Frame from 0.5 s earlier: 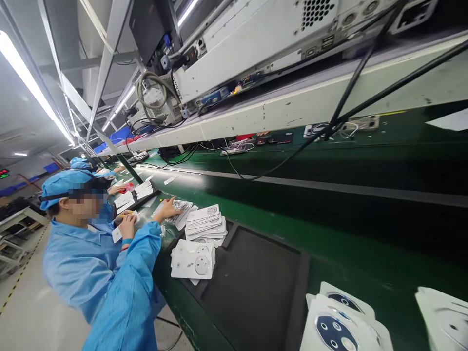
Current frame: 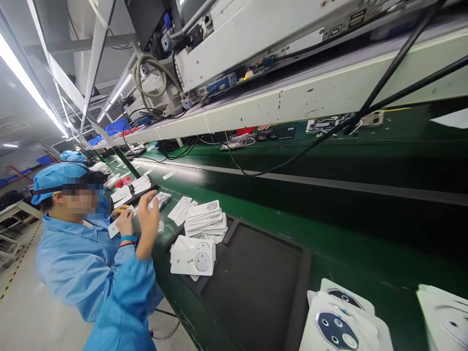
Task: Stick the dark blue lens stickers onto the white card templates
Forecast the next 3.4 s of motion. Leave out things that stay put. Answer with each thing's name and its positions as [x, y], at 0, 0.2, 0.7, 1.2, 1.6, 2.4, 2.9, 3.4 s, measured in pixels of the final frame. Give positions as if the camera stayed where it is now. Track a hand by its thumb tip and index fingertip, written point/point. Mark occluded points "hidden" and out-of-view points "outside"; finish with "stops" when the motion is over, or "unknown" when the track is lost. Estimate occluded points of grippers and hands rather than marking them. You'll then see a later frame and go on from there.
left hand: [153, 204]/[147, 197] [145, 255]/[177, 231] unknown

